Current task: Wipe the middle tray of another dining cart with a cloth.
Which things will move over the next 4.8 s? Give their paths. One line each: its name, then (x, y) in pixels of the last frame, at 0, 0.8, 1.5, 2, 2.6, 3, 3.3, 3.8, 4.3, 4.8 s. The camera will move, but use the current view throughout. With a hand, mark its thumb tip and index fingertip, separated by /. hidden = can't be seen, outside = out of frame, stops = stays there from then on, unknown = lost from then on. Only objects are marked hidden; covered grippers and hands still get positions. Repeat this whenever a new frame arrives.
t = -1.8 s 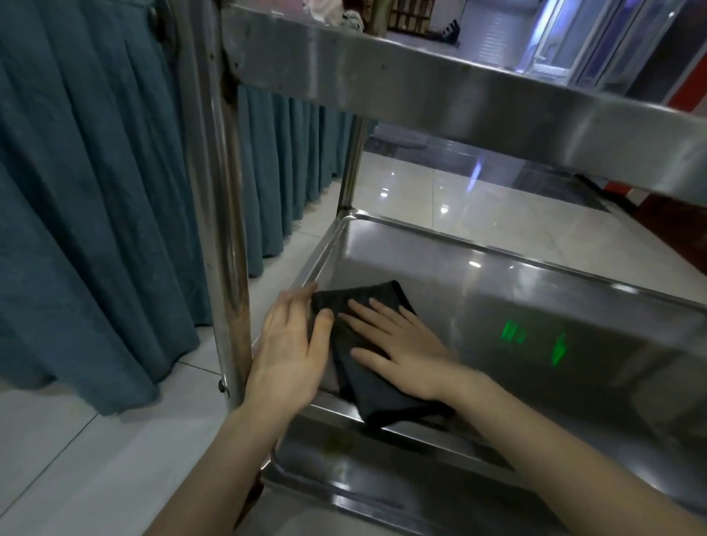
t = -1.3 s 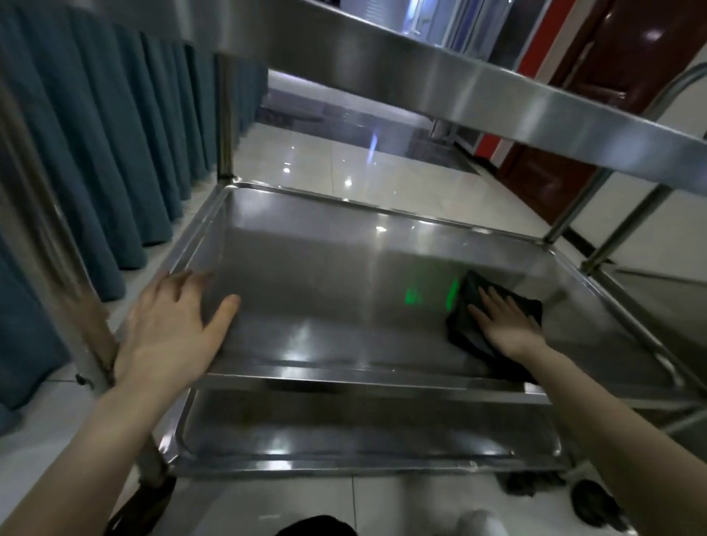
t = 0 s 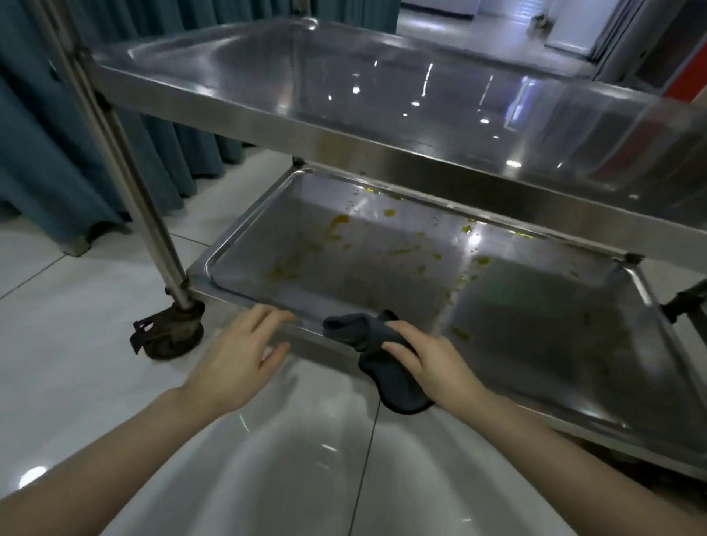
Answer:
dark gray cleaning cloth: (383, 359) (384, 304) (373, 327) (356, 291) (320, 289) (309, 256) (270, 293) (246, 295) (284, 307) (350, 313)
left hand: (287, 342)/(292, 320) (283, 331)/(287, 319) (249, 321)/(254, 303) (232, 319)/(242, 302) (213, 318)/(226, 301) (207, 317)/(224, 299) (192, 309)/(208, 294) (182, 305)/(193, 288) (222, 290)/(222, 274) (294, 282)/(290, 253)
right hand: (385, 343)/(377, 329) (359, 302)/(362, 274) (344, 325)/(347, 291) (326, 284)/(336, 259) (289, 289)/(299, 261) (279, 248)/(297, 229) (238, 308)/(244, 275) (211, 302)/(215, 271) (254, 308)/(257, 276) (323, 309)/(326, 279)

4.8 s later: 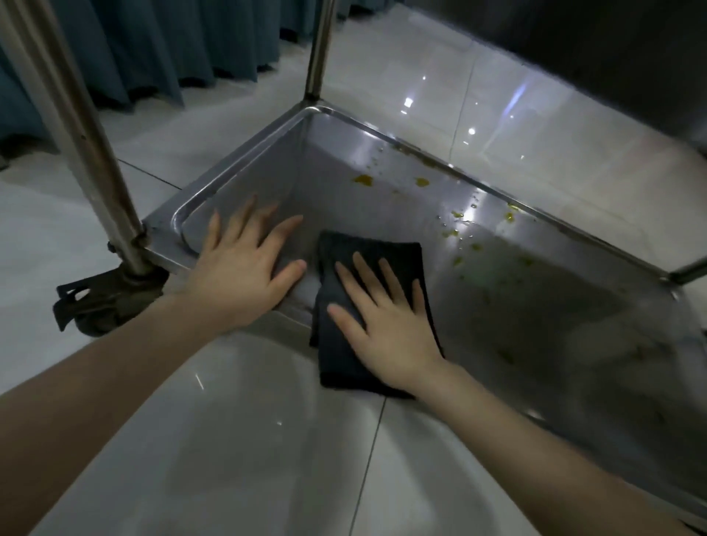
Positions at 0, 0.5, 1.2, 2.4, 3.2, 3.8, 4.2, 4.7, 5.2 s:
dark gray cleaning cloth: (372, 312) (440, 317) (510, 397) (608, 429) (655, 423) (690, 428) outside (555, 328) (574, 353)
left hand: (300, 259)/(296, 214) (370, 294)/(367, 252) (438, 319)/(434, 273) (535, 383)/(502, 339) (604, 409)/(589, 369) (616, 420)/(584, 371) (589, 410)/(560, 364) (537, 359)/(516, 327) (551, 369)/(524, 337)
right hand: (338, 302)/(343, 258) (411, 310)/(420, 270) (480, 384)/(484, 332) (580, 417)/(580, 366) (623, 395)/(628, 357) (664, 396)/(678, 371) (698, 461)/(697, 421) (543, 315)/(545, 286) (553, 337)/(556, 305)

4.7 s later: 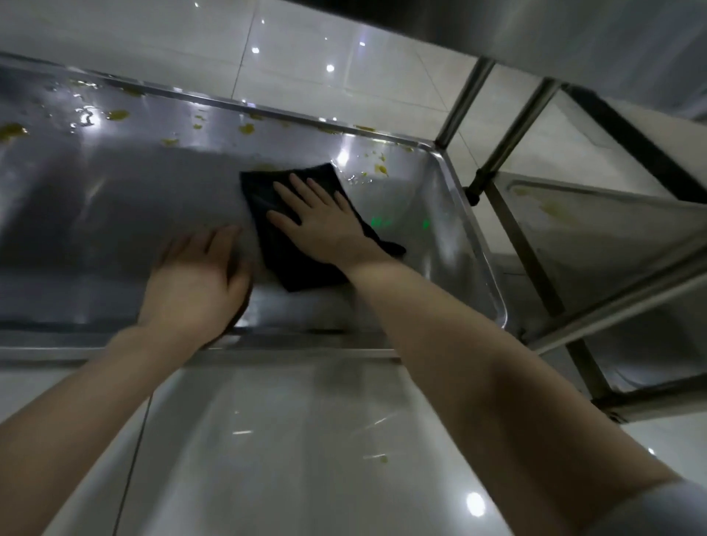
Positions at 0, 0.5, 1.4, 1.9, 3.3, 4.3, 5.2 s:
dark gray cleaning cloth: (304, 224) (324, 241) (465, 307) (279, 254) outside outside (57, 305)
left hand: (240, 261)/(229, 237) (257, 266)/(244, 244) (252, 267)/(243, 258) (151, 286)/(152, 258) outside outside outside
right hand: (276, 215)/(283, 185) (288, 233)/(296, 201) (429, 290)/(452, 257) (227, 244)/(249, 207) outside outside (3, 357)/outside

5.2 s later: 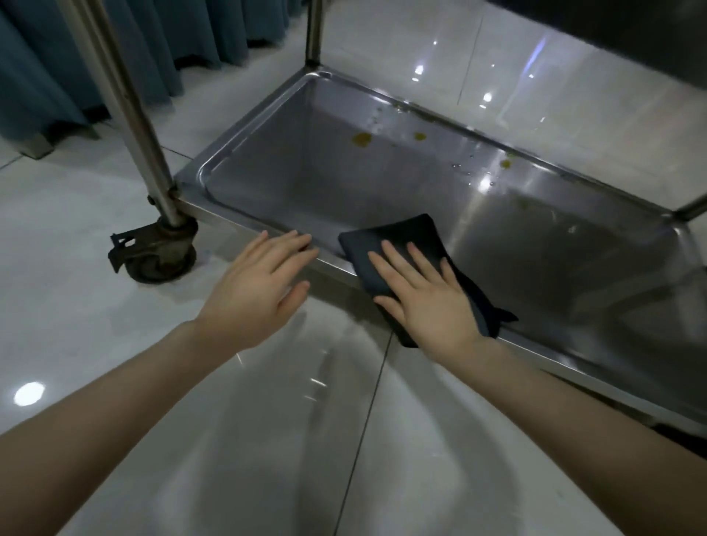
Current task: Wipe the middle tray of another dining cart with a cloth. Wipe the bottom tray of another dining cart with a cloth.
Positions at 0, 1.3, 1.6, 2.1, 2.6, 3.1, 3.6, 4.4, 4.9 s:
dark gray cleaning cloth: (414, 276) (648, 376) (660, 379) (688, 441) hidden hidden hidden hidden hidden
left hand: (304, 282)/(308, 255) (530, 364)/(524, 339) (548, 362)/(533, 342) (528, 348)/(515, 334) unknown
right hand: (377, 298)/(376, 255) (613, 395)/(610, 359) (638, 407)/(628, 370) (692, 424)/(681, 397) unknown

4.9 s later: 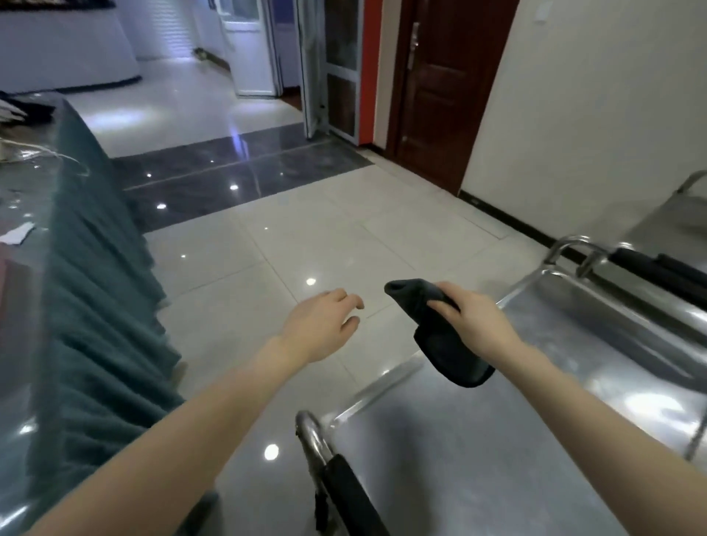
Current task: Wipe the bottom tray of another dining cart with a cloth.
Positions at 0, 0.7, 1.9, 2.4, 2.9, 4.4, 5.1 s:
dark gray cleaning cloth: (442, 332) (444, 274) (478, 254) (430, 308) (433, 382) (449, 384) (469, 393)
left hand: (355, 312)/(360, 303) (401, 228)/(411, 229) (500, 245)/(508, 253) (460, 297)/(464, 306) (459, 360)/(462, 366) (468, 365)/(471, 372) (468, 364)/(472, 372)
right hand: (432, 302)/(426, 295) (451, 255)/(456, 252) (495, 251)/(502, 259) (441, 310)/(444, 316) (440, 383)/(443, 389) (453, 378)/(466, 387) (478, 383)/(493, 394)

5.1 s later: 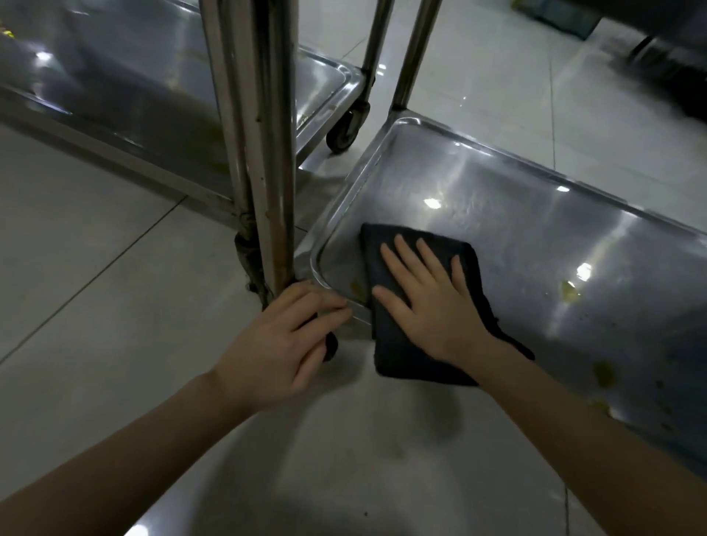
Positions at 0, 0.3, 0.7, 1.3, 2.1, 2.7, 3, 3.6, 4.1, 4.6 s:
dark gray cleaning cloth: (425, 304) (396, 249) (397, 215) (387, 215) (495, 322) (510, 332) (538, 267) (584, 298) (637, 308) (689, 348)
left hand: (329, 330)/(345, 312) (322, 330)/(342, 312) (319, 330)/(341, 310) (319, 334)/(340, 314) (435, 284)/(435, 245) (434, 289)/(438, 265) (439, 300)/(432, 280) (538, 343)/(509, 310) (571, 356)/(545, 314) (631, 387)/(597, 342)
right hand: (381, 283)/(388, 240) (343, 233)/(361, 196) (351, 193)/(373, 167) (341, 196)/(351, 166) (453, 301)/(462, 259) (468, 310)/(480, 267) (503, 242)/(522, 221) (548, 276)/(562, 248) (603, 283)/(621, 261) (647, 321)/(663, 293)

